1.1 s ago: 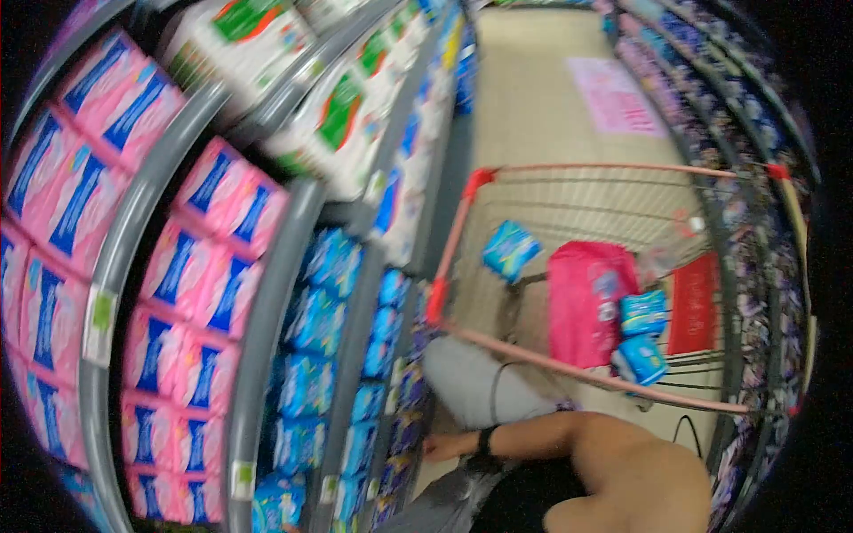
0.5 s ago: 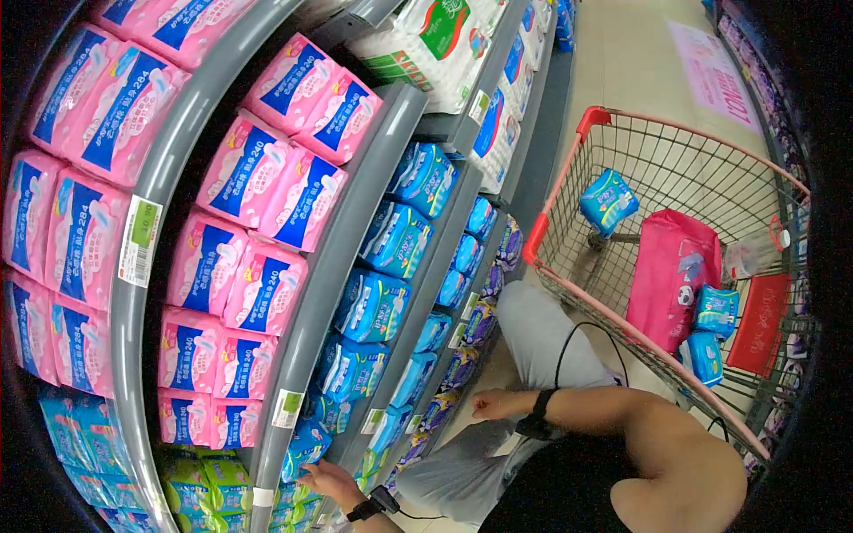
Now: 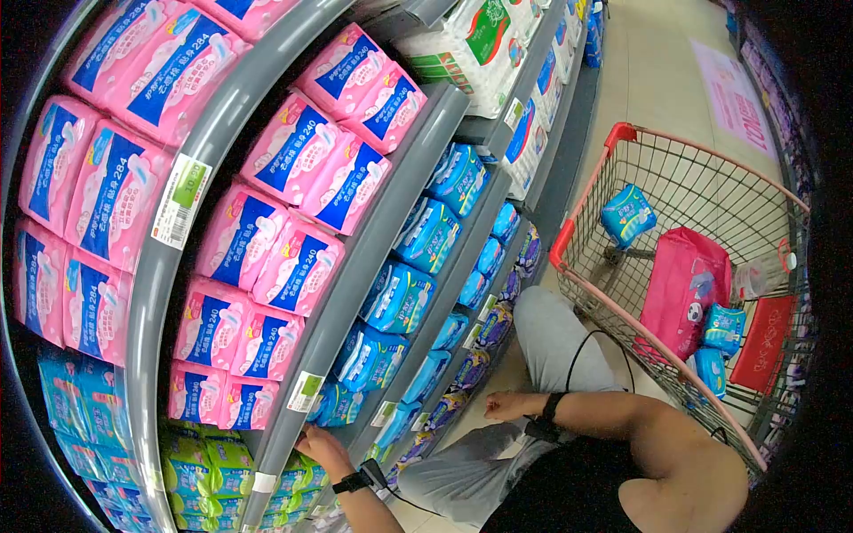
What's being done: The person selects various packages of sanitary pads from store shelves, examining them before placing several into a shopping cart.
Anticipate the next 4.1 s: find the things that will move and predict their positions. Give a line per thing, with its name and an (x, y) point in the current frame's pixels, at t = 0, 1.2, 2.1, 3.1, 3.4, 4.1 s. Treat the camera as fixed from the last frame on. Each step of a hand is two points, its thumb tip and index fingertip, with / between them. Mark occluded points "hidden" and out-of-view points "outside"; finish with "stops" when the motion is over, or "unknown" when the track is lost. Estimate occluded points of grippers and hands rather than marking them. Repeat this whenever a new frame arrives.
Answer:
blue sanitary pad pack: (331, 405) (346, 405) stops
blue sanitary pad pack: (724, 328) (724, 328) (724, 328) (724, 328) (724, 328) (697, 222)
left hand: (304, 418)/(287, 417) (329, 421)/(300, 415) (325, 422)/(302, 413) (359, 406)/(322, 444) (410, 394)/(388, 384) (413, 390)/(386, 374)
right hand: (485, 419)/(491, 413) (493, 415)/(500, 411) (494, 415)/(501, 411) (681, 200)/(683, 213) (718, 328)/(721, 301) (713, 231)/(697, 218)

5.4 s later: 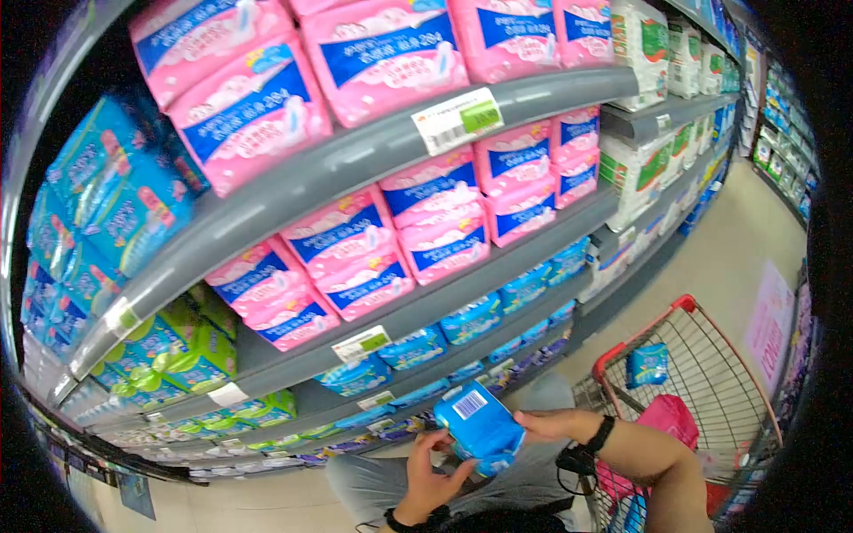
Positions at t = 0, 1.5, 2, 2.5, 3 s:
blue sanitary pad pack: (478, 426) (415, 476) (404, 382) (420, 350) (438, 342)
left hand: (475, 468)/(438, 429) (414, 486)/(406, 468) (418, 480)/(411, 469) (422, 484)/(417, 477) (421, 485)/(419, 480)
right hand: (508, 413)/(479, 431) (484, 441)/(483, 415) (464, 376)/(468, 323) (449, 330)/(443, 302) (427, 325)/(425, 309)

